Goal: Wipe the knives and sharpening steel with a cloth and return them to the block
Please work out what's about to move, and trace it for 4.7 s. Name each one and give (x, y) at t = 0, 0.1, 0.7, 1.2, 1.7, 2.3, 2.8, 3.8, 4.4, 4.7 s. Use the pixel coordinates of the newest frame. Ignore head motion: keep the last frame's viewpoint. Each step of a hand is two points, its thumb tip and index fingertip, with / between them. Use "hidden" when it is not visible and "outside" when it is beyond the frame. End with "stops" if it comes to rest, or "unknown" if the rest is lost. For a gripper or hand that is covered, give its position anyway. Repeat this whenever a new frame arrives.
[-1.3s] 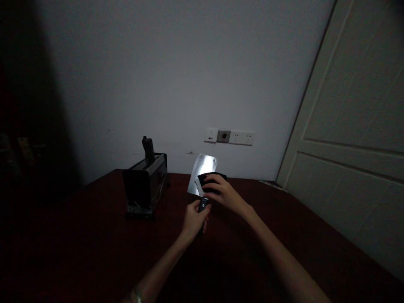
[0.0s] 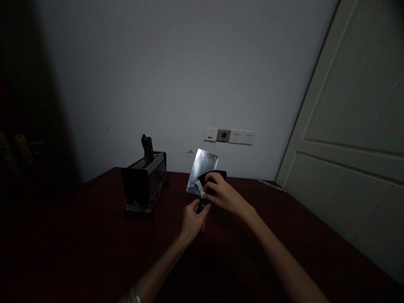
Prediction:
steel cleaver with a hole in the blade: (200, 174) (200, 174) (199, 171) (200, 176) (199, 180) (198, 178) (195, 180) (207, 176) (212, 180) (222, 175)
black and white cloth: (210, 179) (210, 179) (211, 176) (216, 172) (222, 177) (225, 199) (210, 214) (214, 218) stops
left hand: (211, 205)/(207, 209) (210, 204)/(206, 208) (210, 203)/(206, 208) (211, 203)/(206, 211) (209, 201)/(204, 208) (209, 202)/(204, 209) (208, 201)/(203, 208) (211, 182)/(215, 192) (212, 175)/(223, 183) (207, 174)/(227, 184)
right hand: (206, 196)/(205, 193) (207, 196)/(205, 193) (207, 193)/(203, 190) (209, 182)/(206, 180) (228, 167)/(227, 168) (221, 187)/(222, 189) (205, 218)/(203, 217) (212, 226)/(201, 206) (220, 203)/(212, 187) (224, 182)/(219, 167)

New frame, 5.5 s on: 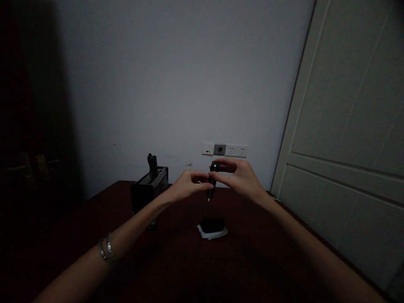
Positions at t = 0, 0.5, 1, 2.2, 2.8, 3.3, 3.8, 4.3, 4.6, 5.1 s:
steel cleaver with a hole in the blade: (210, 194) (185, 187) (138, 139) (139, 148) (140, 150) (140, 151) (141, 152) (142, 153) (141, 156) (142, 163)
left hand: (213, 188)/(216, 182) (189, 166)/(191, 164) (140, 103)/(143, 108) (143, 127)/(144, 129) (145, 131)/(146, 133) (146, 133)/(146, 134) (146, 133)/(146, 135) (146, 135)/(147, 136) (146, 140)/(147, 140) (145, 150)/(146, 150)
right hand: (212, 173)/(209, 167) (207, 155)/(200, 154) (176, 230)/(174, 225) (177, 233)/(174, 228) stops

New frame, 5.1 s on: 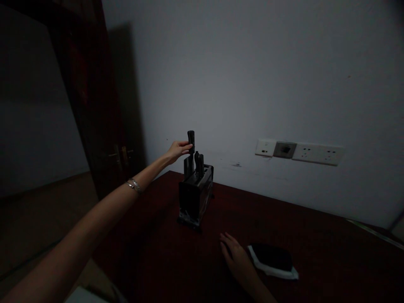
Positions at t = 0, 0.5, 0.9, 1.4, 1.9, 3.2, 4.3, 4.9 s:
left hand: (193, 146)/(194, 146) (192, 156)/(195, 155) (193, 166)/(195, 164) unknown
right hand: (223, 245)/(219, 238) (223, 246)/(219, 237) (223, 247)/(220, 237) (223, 248)/(219, 240) (222, 250)/(219, 241) (202, 168)/(208, 160) (197, 171)/(200, 170) (198, 160)/(201, 160)

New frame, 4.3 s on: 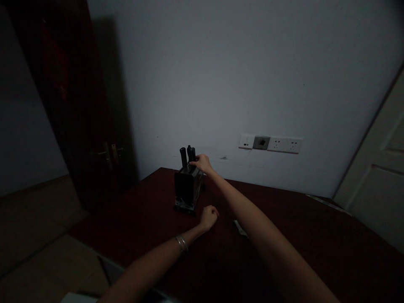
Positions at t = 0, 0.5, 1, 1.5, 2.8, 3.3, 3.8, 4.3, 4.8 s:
broad steel knife with black handle: (193, 157) (193, 154) (193, 148) (205, 116) (261, 196) (261, 197) (262, 193) (249, 180) (240, 185)
left hand: (213, 214)/(219, 216) (214, 214)/(219, 216) (214, 214)/(220, 216) (214, 214)/(220, 217) (247, 192)/(258, 202) (253, 190)/(262, 204) (259, 193)/(260, 201) (250, 186)/(252, 194) (240, 194)/(240, 202)
right hand: (190, 163)/(192, 162) (191, 153)/(193, 153) (190, 135)/(194, 135) (206, 94)/(210, 91) (266, 198)/(256, 187) (264, 216)/(254, 206) (263, 214)/(254, 204) (276, 215)/(276, 199) (261, 224)/(262, 213)

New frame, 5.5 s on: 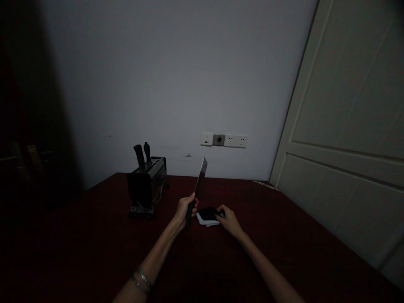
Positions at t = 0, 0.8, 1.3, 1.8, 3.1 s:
black and white cloth: (210, 216) (223, 194) (200, 165) (197, 194) (198, 183)
right hand: (218, 215)/(217, 212) (226, 191)/(225, 190) (201, 167)/(196, 157) (198, 207)/(189, 194) (196, 193)/(192, 180)

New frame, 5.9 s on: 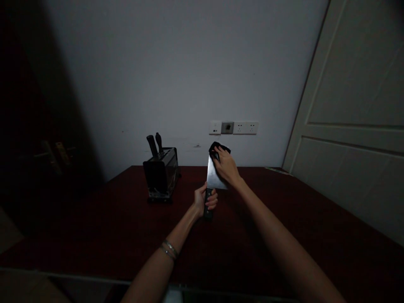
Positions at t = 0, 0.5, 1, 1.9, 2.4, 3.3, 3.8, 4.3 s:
black and white cloth: (218, 153) (214, 165) (212, 178) (225, 151) (214, 169) (216, 150) (213, 156) (213, 176)
broad steel knife with black handle: (214, 177) (212, 177) (214, 166) (216, 174) (212, 161) (212, 174) (210, 173) hidden
right hand: (213, 157)/(211, 150) (211, 173)/(206, 164) (211, 192)/(203, 178) (221, 159)/(217, 149) (212, 180)/(205, 168) (210, 159)/(207, 149) (210, 166)/(204, 155) (211, 190)/(204, 175)

